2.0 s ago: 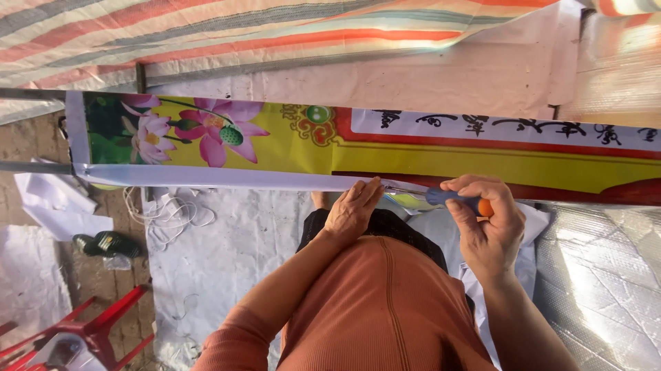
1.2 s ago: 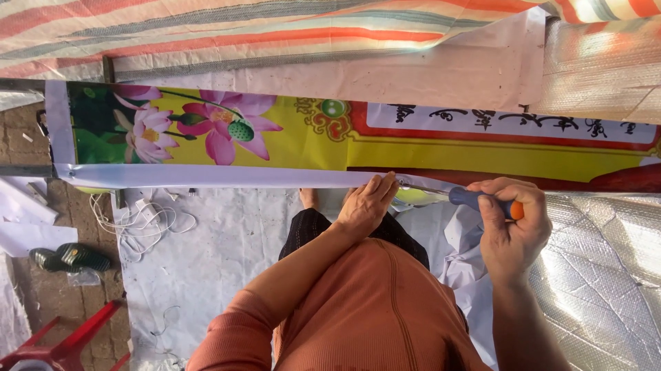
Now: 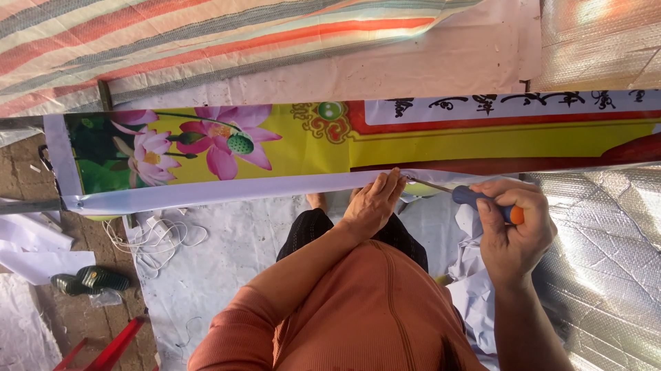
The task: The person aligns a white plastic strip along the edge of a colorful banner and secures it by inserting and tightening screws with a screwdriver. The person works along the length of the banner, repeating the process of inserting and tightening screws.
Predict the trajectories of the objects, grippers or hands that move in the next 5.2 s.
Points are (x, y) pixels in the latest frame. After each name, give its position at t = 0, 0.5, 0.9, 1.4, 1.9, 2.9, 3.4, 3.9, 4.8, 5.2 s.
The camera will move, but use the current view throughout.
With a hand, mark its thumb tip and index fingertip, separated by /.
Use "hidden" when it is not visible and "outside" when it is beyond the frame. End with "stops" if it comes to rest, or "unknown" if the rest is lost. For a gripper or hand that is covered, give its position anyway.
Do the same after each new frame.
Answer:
blue and orange screwdriver: (465, 195) (458, 191) (444, 186) (473, 191) (474, 190) (468, 197) (471, 197) (469, 203) stops
right hand: (486, 196)/(499, 204) (473, 190)/(484, 197) (435, 191)/(456, 187) (486, 200)/(517, 184) (506, 214)/(504, 203) (508, 226)/(519, 195) (510, 226)/(528, 193) (495, 231)/(518, 204) (502, 237)/(512, 212) (490, 233)/(519, 207)

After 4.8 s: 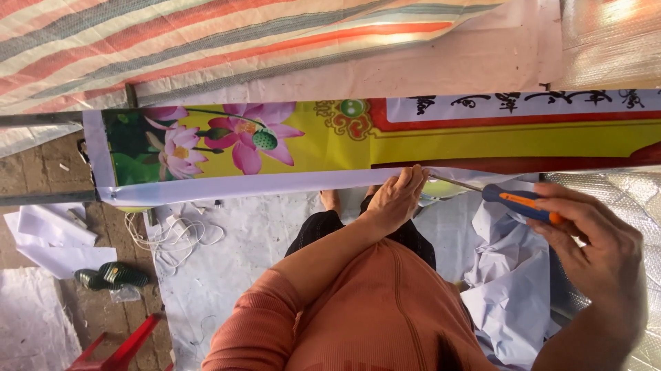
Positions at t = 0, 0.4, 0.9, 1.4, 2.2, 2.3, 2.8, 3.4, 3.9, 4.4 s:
blue and orange screwdriver: (494, 193) (496, 195) (499, 190) (512, 195) (528, 199) (527, 203) (528, 192) (521, 193) (515, 197) (522, 195)
left hand: (412, 196)/(425, 170) (411, 194)/(424, 168) (413, 189)/(427, 167) (411, 193)/(427, 166) (412, 183)/(427, 169) (414, 182)/(428, 168) (452, 197)/(460, 160) (523, 201)/(517, 181) (494, 198)/(487, 183) (521, 205)/(515, 182)
right hand: (533, 229)/(544, 202) (520, 224)/(551, 197) (526, 214)/(540, 196) (531, 217)/(530, 206) (517, 215)/(548, 187) (534, 221)/(538, 206) (518, 199)/(540, 185) (511, 203)/(547, 181) (534, 207)/(537, 198) (517, 217)/(536, 184)

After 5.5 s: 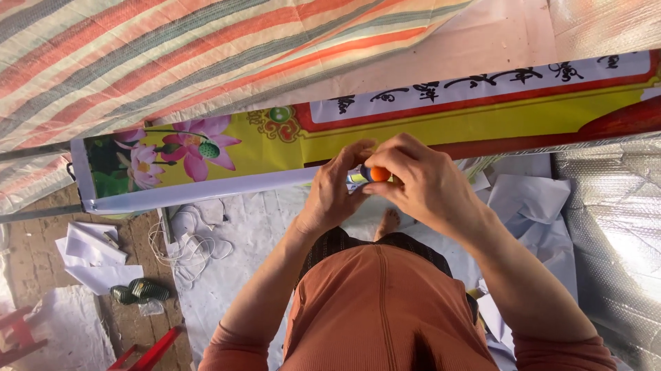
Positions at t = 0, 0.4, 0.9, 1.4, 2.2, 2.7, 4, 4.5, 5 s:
blue and orange screwdriver: (373, 173) (372, 169) (445, 187) (477, 246) hidden hidden outside outside outside
white-backed plastic banner strip: (232, 187) (232, 187) (232, 187) (232, 187) (324, 170) (310, 174) (488, 188) (538, 165) (525, 149)
left hand: (381, 183)/(372, 149) (381, 179)/(377, 155) (360, 181)/(361, 151) (374, 184)/(386, 168) (479, 177)/(485, 153) (450, 173)/(445, 178) (608, 211)/(623, 205) outside (657, 122)/outside
right hand: (367, 188)/(371, 165) (362, 182)/(371, 155) (400, 186)/(423, 180) (471, 225)/(467, 219) (599, 264)/(591, 250) (613, 286)/(606, 272) outside outside outside

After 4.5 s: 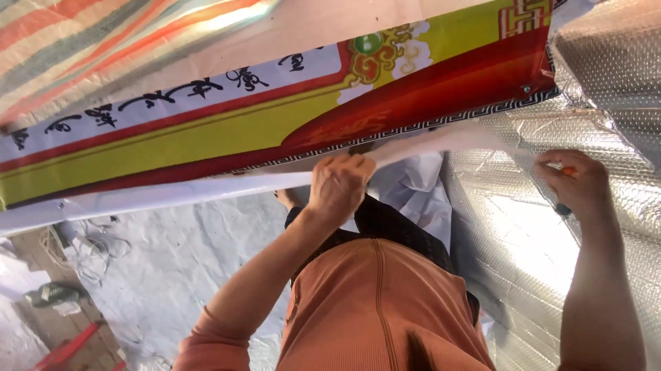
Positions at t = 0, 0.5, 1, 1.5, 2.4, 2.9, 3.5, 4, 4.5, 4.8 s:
blue and orange screwdriver: (561, 204) (514, 164) (544, 129) (533, 152) (539, 151) (519, 169) (514, 170) (526, 176) (526, 169) (526, 157)
white-backed plastic banner strip: (248, 184) (264, 157) (290, 136) (250, 164) (231, 170) (285, 149) (317, 136) (323, 129) (275, 150) (268, 154)
left hand: (364, 164)/(366, 168) (343, 133)/(353, 143) (377, 98)/(386, 79) (395, 165)/(400, 129) (384, 167)/(402, 133) (413, 147)/(434, 117) (450, 133)/(482, 107) (467, 124)/(494, 99) (339, 173)/(343, 136) (353, 170)/(347, 135)
right hand: (537, 171)/(538, 159) (498, 127)/(504, 121) (526, 80)/(532, 81) (518, 107)/(526, 107) (508, 115)/(520, 122) (502, 107)/(508, 116) (511, 104)/(515, 107) (513, 102)/(520, 103) (512, 103)/(522, 103) (518, 105)/(523, 108)

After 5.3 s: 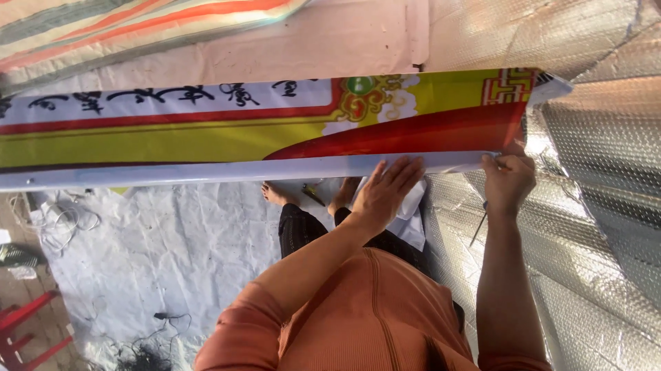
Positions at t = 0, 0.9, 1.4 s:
blue and orange screwdriver: (484, 213) (469, 209) (461, 207)
white-backed plastic banner strip: (248, 171) (273, 168) (278, 169)
left hand: (398, 189)/(422, 170) (449, 170)/(478, 156) (442, 156)/(481, 155)
right hand: (484, 161)/(493, 161) (485, 157)/(479, 170) (487, 159)/(476, 175)

